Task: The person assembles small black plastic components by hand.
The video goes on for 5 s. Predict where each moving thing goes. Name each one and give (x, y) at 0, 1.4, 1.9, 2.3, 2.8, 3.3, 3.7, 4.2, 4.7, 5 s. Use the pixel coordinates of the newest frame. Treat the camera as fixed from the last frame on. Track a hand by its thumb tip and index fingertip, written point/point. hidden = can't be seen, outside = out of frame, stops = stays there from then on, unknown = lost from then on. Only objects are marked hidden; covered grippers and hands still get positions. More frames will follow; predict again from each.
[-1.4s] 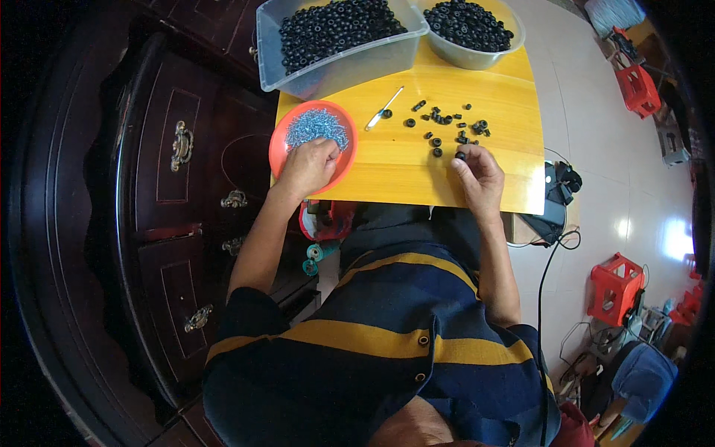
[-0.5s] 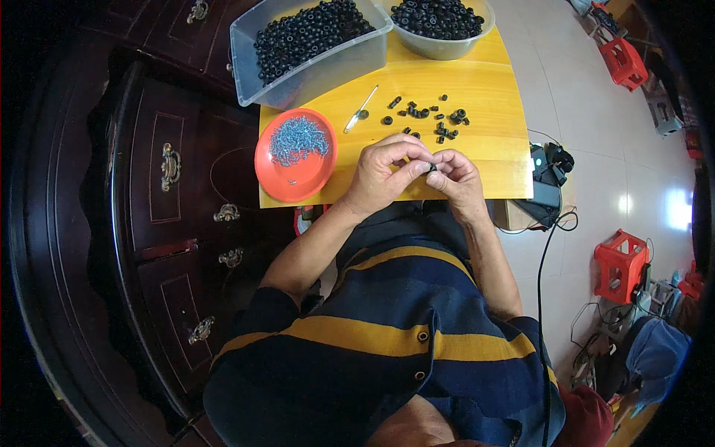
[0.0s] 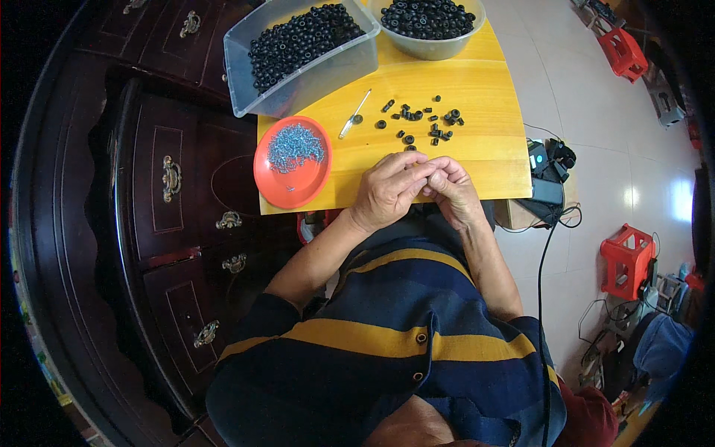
black plastic wheel: hidden (430, 166) (422, 170) (421, 173) (421, 170) (421, 167) (419, 167) (420, 173) (418, 172) (417, 180)
left hand: (423, 178)/(433, 165) (402, 161)/(405, 154) (410, 169)/(414, 162) (411, 173)/(415, 166) (412, 175)/(422, 164) (423, 176)/(429, 146) (421, 174)/(422, 155) (423, 178)/(423, 164) (421, 178)/(424, 157) (414, 175)/(423, 160)
right hand: (432, 175)/(428, 167) (437, 164)/(429, 161) (430, 168)/(423, 165) (427, 172)/(421, 169) (423, 174)/(415, 171) (429, 161)/(421, 164) (431, 161)/(419, 166) (429, 164)/(417, 173) (425, 165)/(412, 167) (424, 168)/(412, 171)

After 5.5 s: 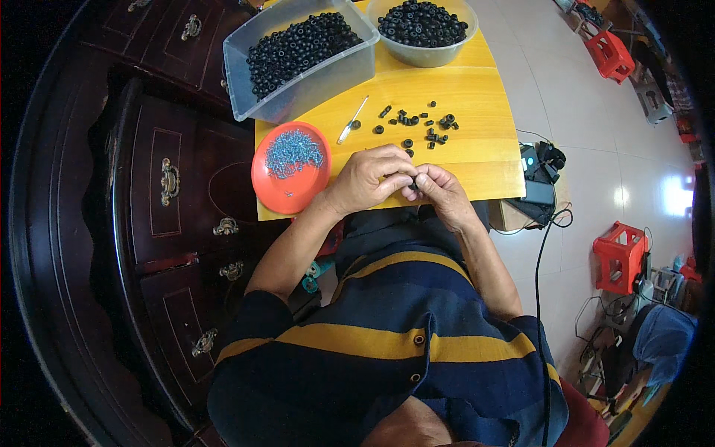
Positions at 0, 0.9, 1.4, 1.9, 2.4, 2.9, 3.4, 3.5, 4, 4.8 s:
left hand: (409, 180)/(412, 173) (403, 179)/(406, 175) (403, 178)/(400, 178) (407, 185)/(402, 172) (416, 184)/(419, 161) (422, 181)/(422, 153) (420, 184)/(422, 163) (419, 183)/(421, 162) (421, 182)/(421, 155) (416, 181)/(417, 160)

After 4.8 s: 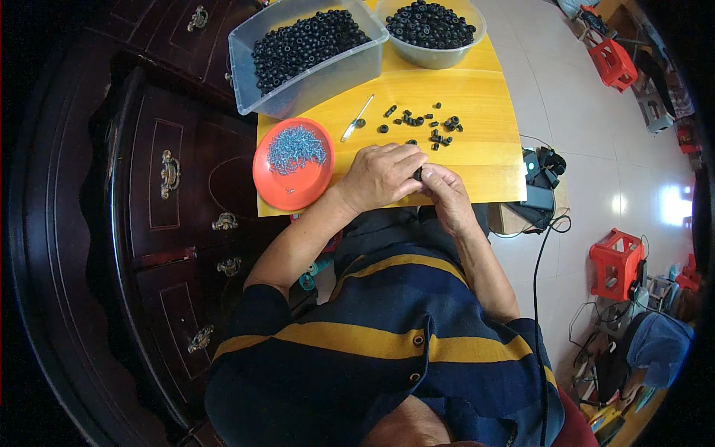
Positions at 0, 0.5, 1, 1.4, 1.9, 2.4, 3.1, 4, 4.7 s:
left hand: (420, 182)/(422, 161) (417, 182)/(419, 165) (420, 182)/(428, 156) (419, 178)/(424, 156) (419, 181)/(417, 163) (414, 183)/(413, 167) (413, 174)/(419, 160) (412, 177)/(420, 163) (410, 167)/(413, 165)

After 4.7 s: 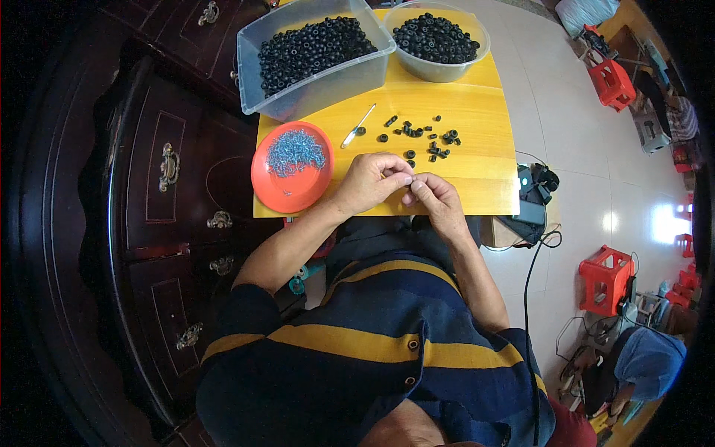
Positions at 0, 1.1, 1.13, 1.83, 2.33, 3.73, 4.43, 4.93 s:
left hand: (407, 178)/(410, 176) (404, 183)/(411, 176) (404, 183)/(411, 176) (404, 184)/(414, 178) (411, 193)/(418, 169) (418, 195)/(426, 170) (416, 199)/(425, 174) (417, 196)/(420, 175)

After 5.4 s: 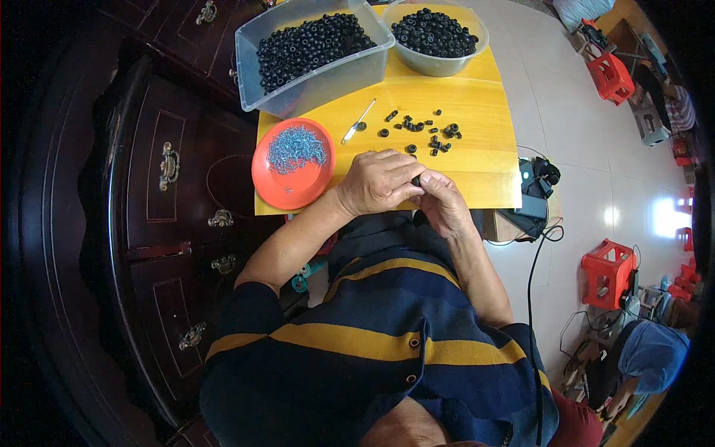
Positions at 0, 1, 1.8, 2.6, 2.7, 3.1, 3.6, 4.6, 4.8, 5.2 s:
black plastic wheel: (420, 126) (420, 126) (420, 126) (420, 126) (420, 126) (420, 126) (420, 126) (411, 158) (408, 168) (395, 177)
left hand: (418, 187)/(422, 168) (415, 182)/(416, 166) (425, 191)/(420, 178) (429, 97)/(418, 66) (421, 124)/(420, 102) (382, 134)/(384, 122) (411, 136)/(413, 124) (429, 151)/(427, 143) (408, 177)/(407, 166) (331, 186)/(331, 177)
right hand: (427, 175)/(413, 179) (426, 171)/(410, 176) (481, 148)/(464, 145) (473, 153)/(457, 152) (472, 155)/(458, 153) (467, 156)/(453, 156) (470, 157)/(456, 157) (464, 158)/(455, 151) (419, 167)/(415, 162) (401, 176)/(396, 170)

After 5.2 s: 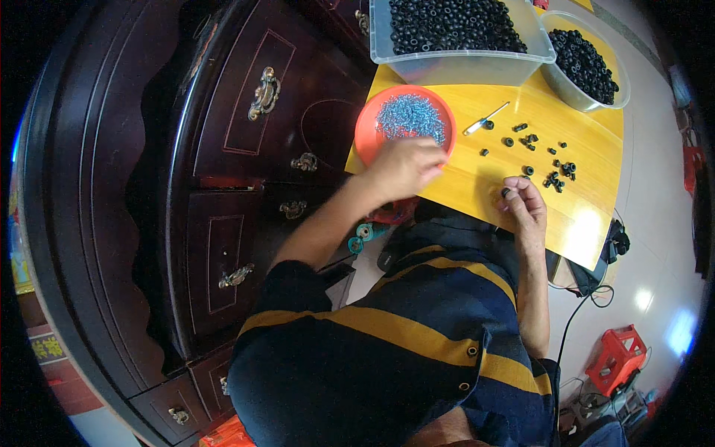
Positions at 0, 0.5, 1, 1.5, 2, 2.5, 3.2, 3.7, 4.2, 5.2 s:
black plastic wheel: (506, 192) (509, 192) (507, 193) (509, 192) (506, 195) (522, 206) (526, 226) (538, 216) (548, 218) (560, 211)
small metal pin: hidden hidden hidden hidden (467, 174) (518, 204) hidden hidden hidden hidden
left hand: (440, 173)/(443, 163) (392, 158)/(390, 152) (392, 155)/(392, 149) (397, 145)/(398, 141) (461, 173)/(466, 170) (514, 201)/(524, 197) (523, 227)/(531, 218) (537, 210)/(555, 200) (530, 225)/(552, 214) (540, 186)/(540, 176)
right hand: (509, 192)/(506, 183) (512, 192)/(508, 184) (511, 192)/(507, 184) (513, 192)/(508, 182) (510, 197)/(507, 185) (528, 204)/(520, 195) (528, 226)/(520, 214) (543, 218)/(535, 207) (552, 218)/(543, 208) (562, 214)/(559, 206)

